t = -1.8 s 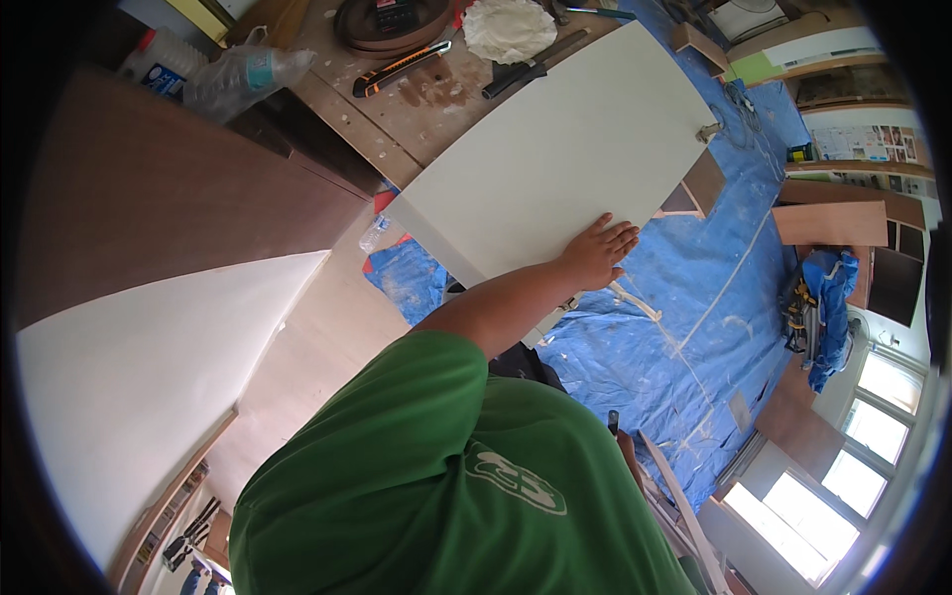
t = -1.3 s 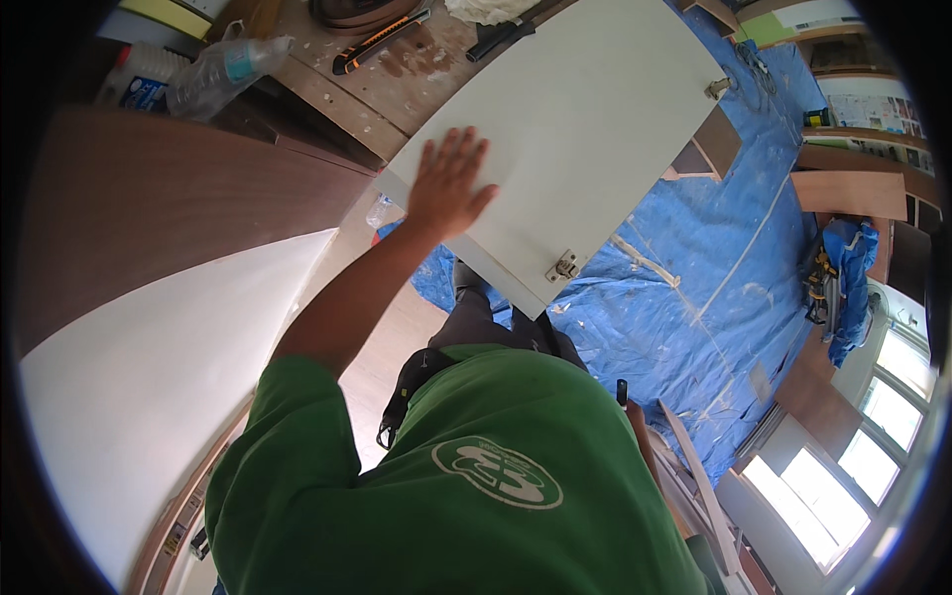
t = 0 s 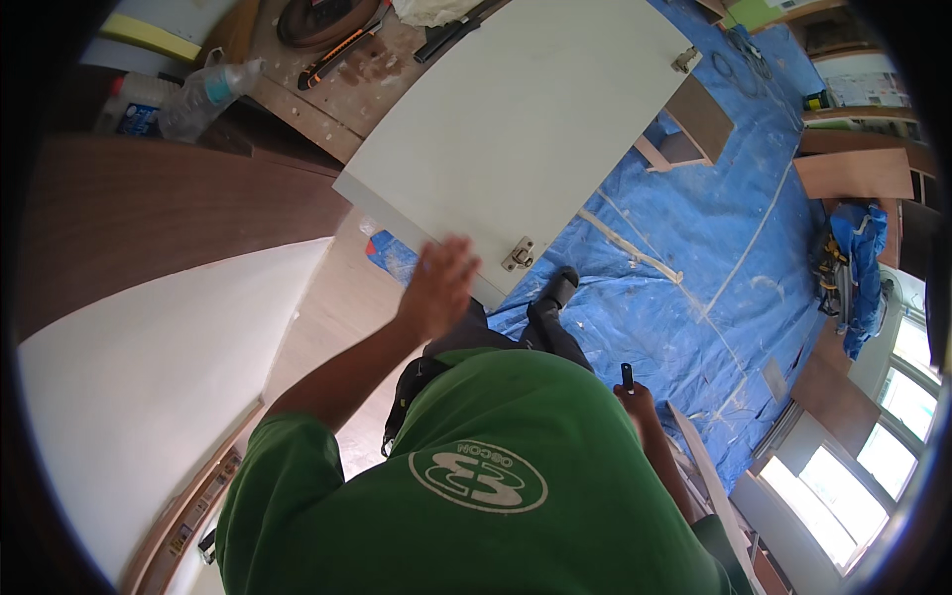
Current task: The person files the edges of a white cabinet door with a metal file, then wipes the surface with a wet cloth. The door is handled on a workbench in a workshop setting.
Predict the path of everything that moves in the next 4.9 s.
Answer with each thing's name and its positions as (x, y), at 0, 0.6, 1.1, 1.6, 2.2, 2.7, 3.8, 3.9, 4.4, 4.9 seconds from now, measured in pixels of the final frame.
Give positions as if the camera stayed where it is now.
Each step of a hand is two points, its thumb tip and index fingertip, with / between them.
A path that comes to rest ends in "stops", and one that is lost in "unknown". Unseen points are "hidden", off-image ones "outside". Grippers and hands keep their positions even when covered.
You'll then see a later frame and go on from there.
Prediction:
white cabinet door with hinges: (521, 131) (515, 102) (526, 103) stops
steel ruler: (628, 379) (686, 344) (691, 325) (694, 327) (717, 299) (744, 259) (675, 180) (641, 191) (642, 80) (543, 46)
left hand: (469, 293)/(475, 258) (582, 234)/(564, 186) (549, 289)/(517, 251) (561, 305)/(536, 263) (631, 281)/(612, 280) (700, 288)/(685, 270) (618, 267)/(599, 252) (616, 266)/(596, 252) (601, 162)/(580, 146) (552, 135)/(530, 126)
right hand: (613, 387)/(619, 393) (678, 357)/(681, 361) (686, 338)/(689, 343) (688, 341)/(692, 345) (676, 347)/(677, 352) (784, 236)/(770, 255) (673, 320)/(672, 322) (685, 313)/(683, 313) (663, 218)/(660, 210) (637, 138)/(627, 133)

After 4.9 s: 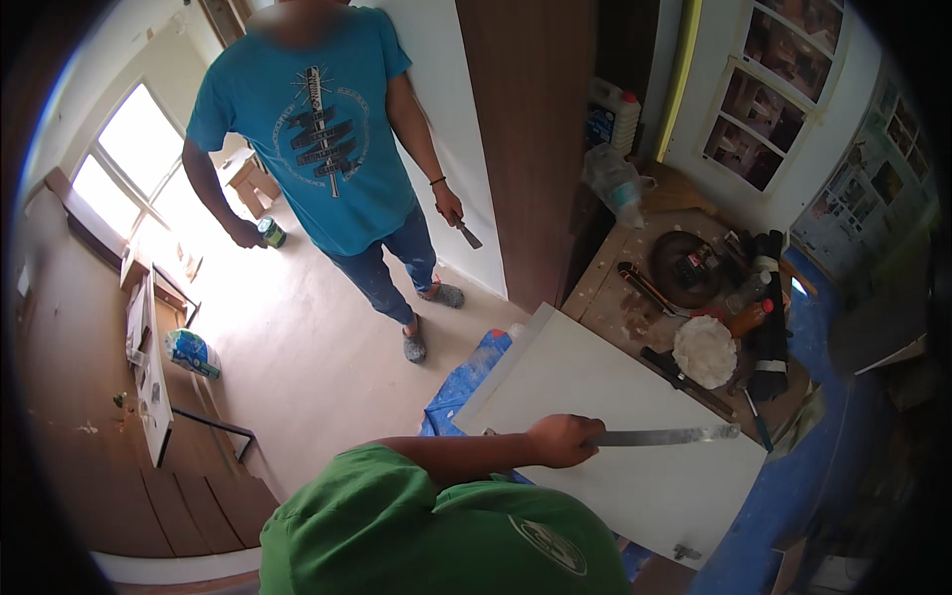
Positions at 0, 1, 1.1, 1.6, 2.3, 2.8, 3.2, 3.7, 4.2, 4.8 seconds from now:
steel ruler: (663, 437) (669, 348) (666, 346) (639, 320) (645, 317) (651, 322) stops
round white cloth: (705, 351) (705, 351) (705, 351) (705, 351) (705, 351) (705, 351) (705, 351) (705, 351) (707, 348) (707, 321)
small clear bottle with white cap: (747, 290) (747, 290) (747, 290) (747, 290) (747, 290) (747, 290) (744, 295) (795, 277) (823, 496) (740, 566)
left hand: (591, 454)/(597, 439) (612, 367)/(595, 335) (612, 368)/(595, 336) stops
right hand: (607, 537)/(612, 530) (688, 363)/(681, 361) (686, 359)/(678, 357) (671, 337)/(662, 336) (670, 333)/(658, 330) (771, 287)/(774, 293) (744, 294)/(756, 293) (804, 271)/(810, 280) (855, 509)/(852, 483) (764, 583)/(753, 545)

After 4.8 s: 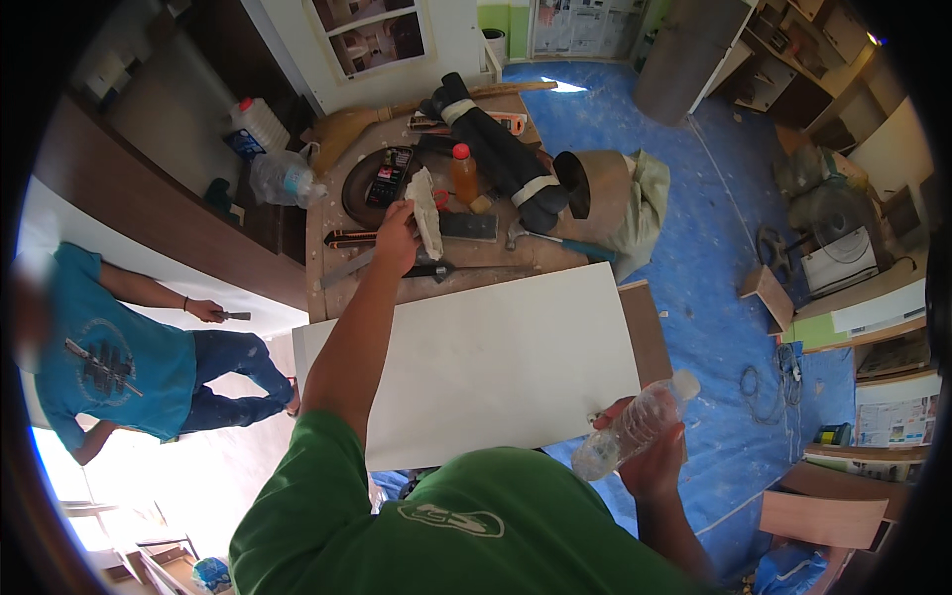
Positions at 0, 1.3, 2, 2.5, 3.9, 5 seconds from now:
round white cloth: (425, 213) (612, 333) (609, 343) (609, 343) (443, 374) (535, 374)
small clear bottle with white cap: (635, 427) (673, 373) (676, 357) (683, 360) (482, 238) (486, 240)
left hand: (406, 202)/(411, 203) (586, 298)/(634, 305) (580, 306)/(630, 313) (578, 306)/(629, 313) (402, 362)/(440, 342) (363, 333)/(344, 313)
right hand: (684, 429)/(641, 386) (669, 397)/(683, 360) (679, 381)/(693, 355) (684, 382)/(698, 357) (477, 258)/(489, 219) (512, 379)/(522, 346)

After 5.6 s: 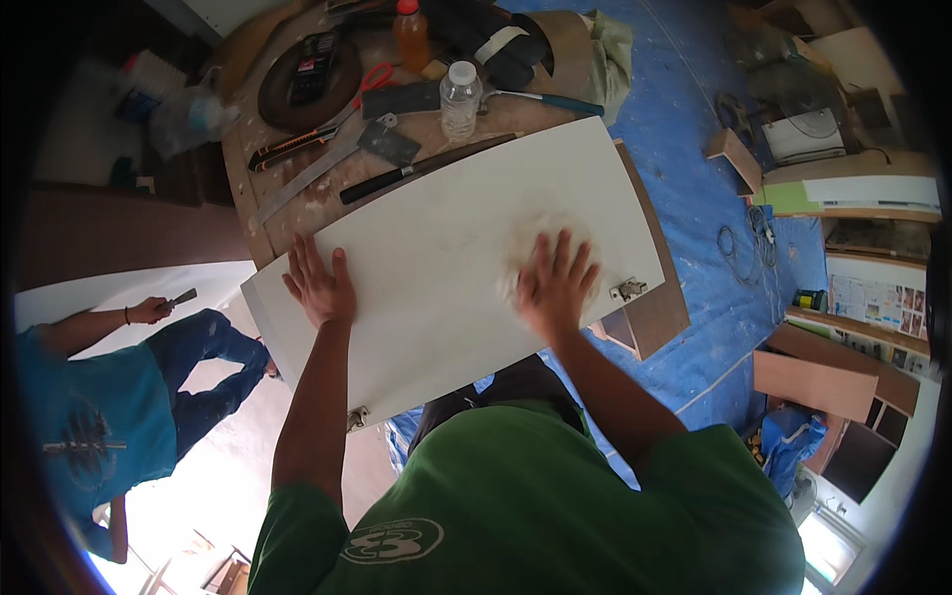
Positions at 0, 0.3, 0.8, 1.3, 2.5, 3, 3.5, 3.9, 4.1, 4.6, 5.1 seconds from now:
round white cloth: (552, 265) (588, 224) (628, 217) (609, 169) (530, 179) (553, 170) (564, 212) (612, 172) (619, 178) (616, 168) (638, 229)
right hand: (526, 264)/(548, 228) (561, 211)/(599, 193) (606, 195)/(642, 192) (588, 160)/(600, 137) (515, 179)/(517, 147) (541, 165)/(538, 138) (538, 212)/(555, 177) (586, 160)/(604, 140) (597, 163)/(611, 148) (602, 151)/(614, 134) (628, 207)/(636, 185)

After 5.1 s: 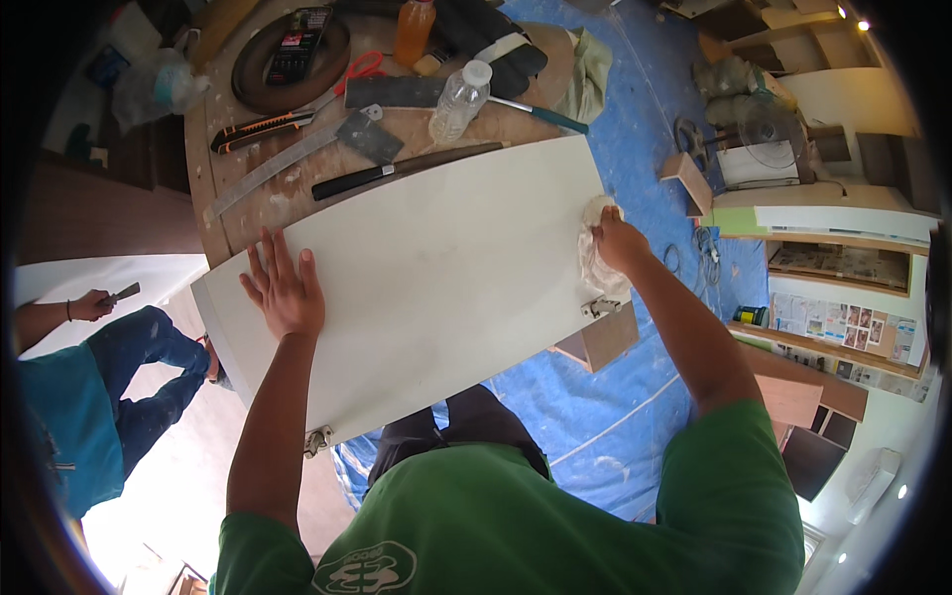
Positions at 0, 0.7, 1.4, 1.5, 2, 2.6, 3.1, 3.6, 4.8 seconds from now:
white cabinet door with hinges: (424, 287) (426, 266) (428, 269) (428, 269) (428, 270) (428, 272) (431, 268) (420, 274) hidden
round white cloth: (602, 247) (577, 205) (599, 304) (595, 267) (601, 289) (591, 222) (622, 333) (586, 256) (640, 188)
left hand: (303, 254)/(272, 231) (282, 236)/(247, 213) (279, 234)/(241, 211) unknown
right hand: (596, 225)/(604, 204) (576, 194)/(589, 177) (592, 295)/(616, 264) (590, 258)/(610, 232) (606, 270)/(609, 255) (594, 203)/(591, 201) (632, 314)/(627, 304) (569, 277)/(573, 238) (649, 166)/(633, 155)

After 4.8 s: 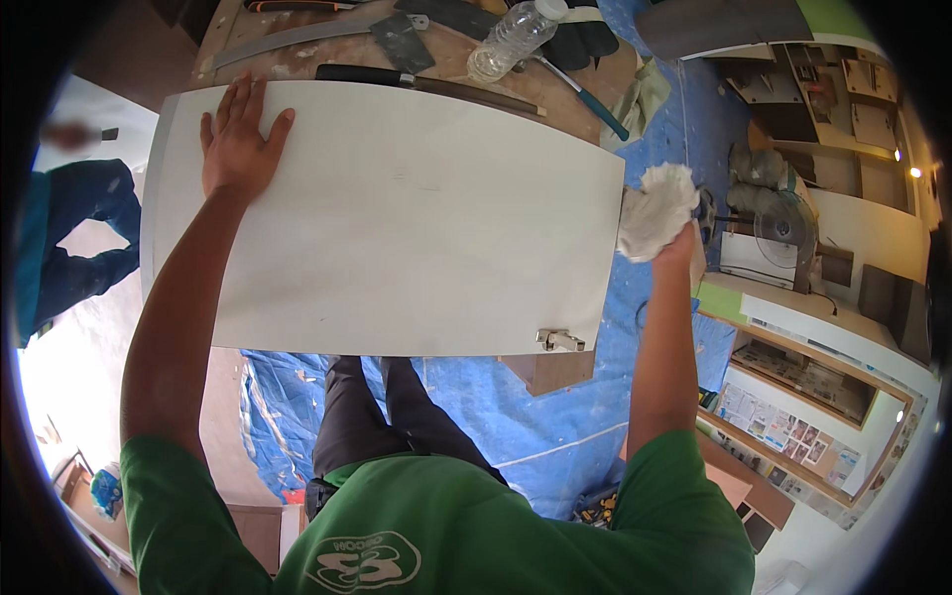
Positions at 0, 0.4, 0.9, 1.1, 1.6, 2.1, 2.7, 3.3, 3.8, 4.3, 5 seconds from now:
white cabinet door with hinges: hidden (391, 211) hidden hidden hidden hidden (378, 207) (378, 208) (376, 207) (359, 212) (359, 213)
round white cloth: (656, 213) (597, 189) (621, 174) (624, 175) (619, 163) (625, 164) (577, 134) (547, 130) (416, 109) (503, 119) (570, 148)
right hand: (674, 194)/(662, 177) (584, 201)/(599, 185) (618, 147)/(614, 149) (615, 158)/(616, 153) (604, 147)/(608, 145) (611, 150)/(618, 149) (568, 129)/(571, 123) (540, 128)/(547, 120) (398, 110)/(399, 102) (495, 119)/(493, 109) (563, 132)/(570, 126)

